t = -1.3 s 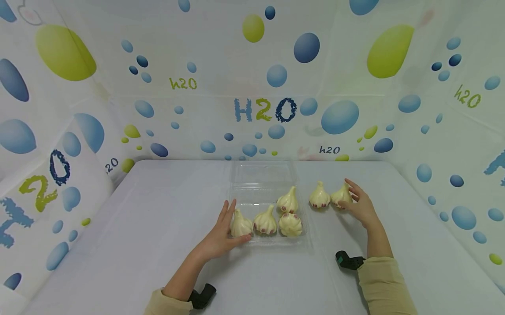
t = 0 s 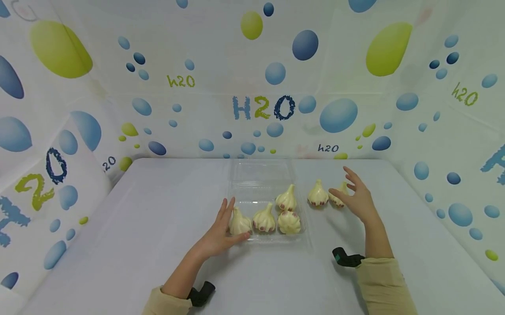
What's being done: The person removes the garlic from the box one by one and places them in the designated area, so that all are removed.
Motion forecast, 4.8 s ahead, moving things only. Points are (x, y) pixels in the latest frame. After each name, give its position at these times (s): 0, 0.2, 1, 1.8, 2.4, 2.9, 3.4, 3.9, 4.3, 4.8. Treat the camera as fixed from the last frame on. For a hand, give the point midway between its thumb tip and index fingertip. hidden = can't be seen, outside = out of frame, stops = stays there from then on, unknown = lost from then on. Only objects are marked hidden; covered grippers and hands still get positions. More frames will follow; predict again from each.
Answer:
white garlic bulb: (286, 200) (286, 200) (286, 200) (286, 200) (286, 200) (286, 200) (280, 201) (279, 201) (279, 193) (283, 188)
right hand: (331, 177) (328, 177) (311, 178) (291, 185) (281, 189) (276, 191) (272, 193) (269, 193) (272, 187) (276, 185)

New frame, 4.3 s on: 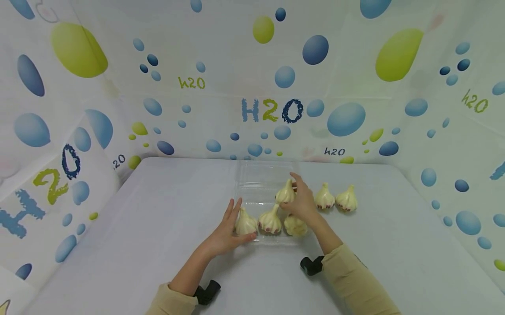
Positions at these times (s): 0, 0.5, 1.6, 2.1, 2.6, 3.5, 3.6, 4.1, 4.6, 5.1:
white garlic bulb: (286, 194) (290, 190) (313, 188) (327, 186) (344, 185) (367, 188) (369, 188) (374, 195) (370, 201) (369, 201)
right hand: (279, 189) (283, 187) (308, 183) (322, 182) (338, 180) (363, 183) (365, 183) (370, 191) (367, 197) (365, 199)

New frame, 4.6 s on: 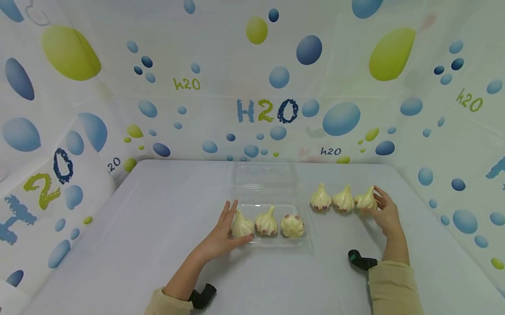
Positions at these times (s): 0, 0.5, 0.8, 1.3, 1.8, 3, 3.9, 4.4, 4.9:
right hand: (363, 197) (361, 199) (362, 199) (365, 190) (359, 182) (319, 178) (288, 186) (269, 195) (251, 205)

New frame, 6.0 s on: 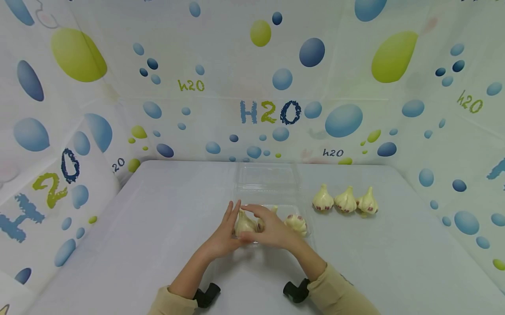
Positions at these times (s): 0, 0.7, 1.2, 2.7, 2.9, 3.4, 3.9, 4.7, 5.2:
white garlic bulb: (245, 225) (245, 225) (244, 222) (264, 205) (269, 204) (283, 203) (300, 202) (322, 199) (336, 198)
right hand: (234, 220) (231, 220) (229, 219) (253, 202) (259, 200) (273, 200) (291, 198) (316, 195) (329, 193)

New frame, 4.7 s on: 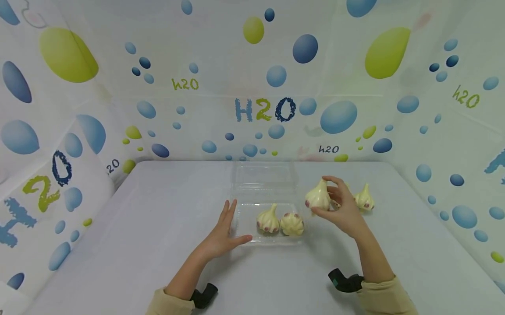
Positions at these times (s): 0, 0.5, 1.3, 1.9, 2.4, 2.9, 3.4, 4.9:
white garlic bulb: (318, 197) (332, 195) (330, 204) (326, 209) (326, 211) (324, 211) (322, 213) (319, 211)
right hand: (311, 193) (325, 191) (324, 200) (319, 205) (319, 206) (317, 206) (316, 207) (314, 194)

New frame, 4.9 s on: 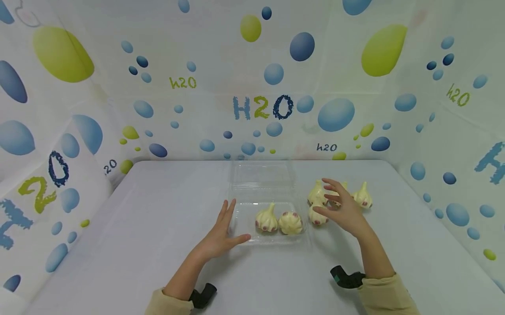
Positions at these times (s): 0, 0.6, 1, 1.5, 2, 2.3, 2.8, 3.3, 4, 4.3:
white garlic bulb: (267, 220) (267, 220) (267, 220) (267, 220) (267, 220) (264, 217) (260, 216) (258, 216) (257, 213) (261, 210)
right hand: (311, 193) (291, 195) (271, 193) (261, 199) (257, 202) (251, 204) (244, 206) (242, 206) (242, 202) (245, 199)

